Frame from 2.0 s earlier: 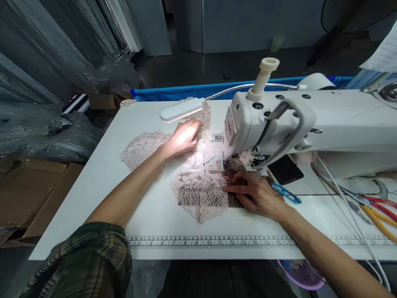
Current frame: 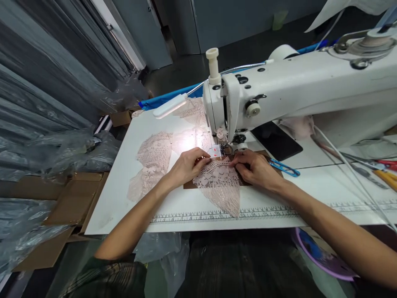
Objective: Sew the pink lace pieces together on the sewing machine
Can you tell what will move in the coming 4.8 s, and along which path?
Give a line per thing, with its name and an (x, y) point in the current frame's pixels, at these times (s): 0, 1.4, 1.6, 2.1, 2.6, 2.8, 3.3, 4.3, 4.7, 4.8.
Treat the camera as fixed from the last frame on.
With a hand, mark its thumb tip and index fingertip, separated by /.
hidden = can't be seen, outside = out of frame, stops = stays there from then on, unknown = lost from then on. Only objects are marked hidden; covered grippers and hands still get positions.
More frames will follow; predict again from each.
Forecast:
pink lace piece: (220, 182) (208, 174) (211, 178) (210, 175) (203, 172) stops
left hand: (210, 161)/(211, 161) (207, 142)/(212, 143) (211, 174)/(220, 164) (216, 170)/(217, 163) (217, 174)/(220, 175) (216, 174)/(218, 175) (216, 175)/(219, 176) (216, 175)/(219, 176) (216, 175)/(218, 172) (215, 172)/(218, 167)
right hand: (238, 164)/(229, 168) (226, 166)/(227, 166) (225, 168)/(227, 167) (228, 172)/(227, 168) (233, 162)/(226, 159) (230, 168)/(219, 160) (234, 167)/(221, 160) (234, 173)/(220, 169) (233, 175)/(221, 173) (233, 175)/(220, 173)

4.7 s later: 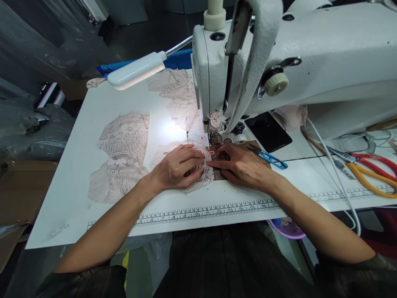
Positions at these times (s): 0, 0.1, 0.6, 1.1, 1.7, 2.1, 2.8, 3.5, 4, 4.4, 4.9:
pink lace piece: (185, 165) (185, 165) (186, 166) (186, 166) (186, 165) (186, 163) (187, 159) (187, 158) (186, 158) (186, 156) (185, 152)
left hand: (203, 170)/(205, 166) (202, 166)/(205, 160) (201, 165)/(205, 155) (201, 164)/(206, 156) (202, 164)/(206, 154) (205, 163)/(210, 153) (203, 159)/(211, 150) (204, 159)/(211, 150) (204, 158)/(210, 149) (205, 154)/(210, 146) (205, 147)/(205, 142)
right hand: (221, 168)/(208, 166) (221, 168)/(207, 166) (222, 167)/(208, 166) (220, 168)/(207, 166) (221, 168)/(208, 166) (219, 167)/(208, 165) (218, 164)/(210, 162) (218, 164)/(208, 161) (219, 164)/(209, 160) (220, 162)/(208, 158) (220, 157)/(209, 148)

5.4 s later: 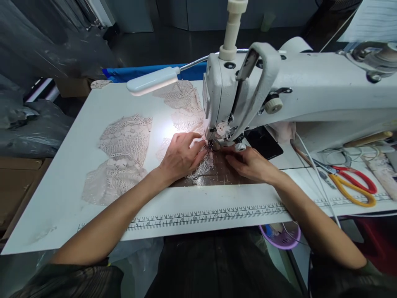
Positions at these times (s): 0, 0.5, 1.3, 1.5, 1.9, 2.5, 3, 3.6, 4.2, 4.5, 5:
blue thread snips: (264, 167) (264, 167) (264, 167) (264, 167) (263, 166) (260, 166) (220, 153) (216, 154) (246, 162) (248, 162) (253, 162)
left hand: (204, 154)/(205, 147) (208, 161)/(208, 164) (209, 168)/(210, 167) (208, 171)/(211, 168) (205, 173)/(208, 172) (210, 163)/(209, 159) (209, 156)/(203, 144) (206, 156)/(201, 140) (203, 159)/(200, 151) (209, 159)/(206, 154) (210, 165)/(214, 161)
right hand: (228, 158)/(222, 157) (228, 152)/(222, 152) (221, 161)/(212, 153) (223, 160)/(213, 154) (235, 149)/(228, 153) (261, 169)/(261, 169) (219, 156)/(221, 158) (210, 155)/(216, 152) (238, 164)/(238, 163) (233, 152)/(227, 153) (230, 152)/(222, 153)

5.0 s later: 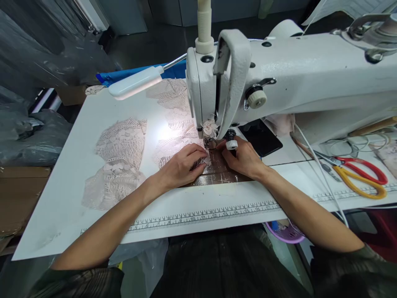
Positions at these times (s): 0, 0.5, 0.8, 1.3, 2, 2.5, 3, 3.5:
pink lace piece: (183, 157) (183, 158) (180, 156) (180, 154) (178, 155) (178, 154) (178, 151) (177, 150)
left hand: (205, 164)/(210, 160) (202, 159)/(204, 160) (204, 163)/(205, 165) (203, 164)/(204, 167) (207, 173)/(207, 166) (206, 171)/(207, 160) (204, 167)/(206, 156) (203, 165)/(205, 150)
right hand: (226, 150)/(218, 151) (219, 154)/(208, 150) (217, 158)/(207, 152) (221, 152)/(212, 151) (220, 161)/(206, 157) (216, 158)/(206, 150) (216, 161)/(206, 153) (218, 158)/(212, 152)

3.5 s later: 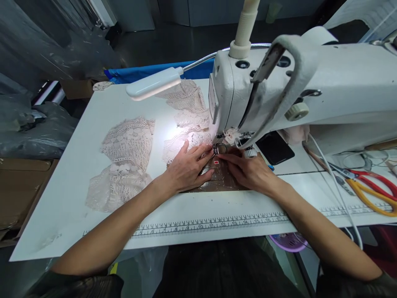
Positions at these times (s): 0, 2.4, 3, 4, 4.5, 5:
pink lace piece: (117, 185) (117, 185) (117, 185) (202, 232) (202, 212) (196, 197)
pink lace piece: (187, 153) (189, 158) hidden (185, 137) stops
blue thread snips: (269, 166) (269, 166) (248, 166) (268, 168) stops
left hand: (213, 170)/(215, 155) (182, 138)/(192, 130) unknown

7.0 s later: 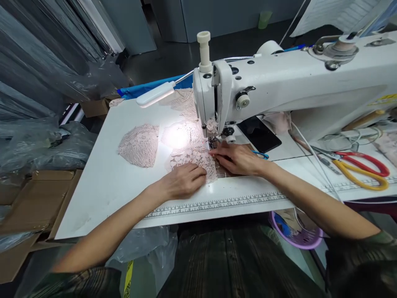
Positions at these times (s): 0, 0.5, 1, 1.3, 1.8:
left hand: (204, 184)/(204, 181) (205, 177)/(206, 177) (205, 178)/(208, 175) (205, 177)/(208, 174) (209, 180)/(208, 172)
right hand: (219, 159)/(210, 155) (217, 160)/(207, 152) (224, 159)/(210, 155) (223, 162)/(210, 161) (222, 169)/(209, 169)

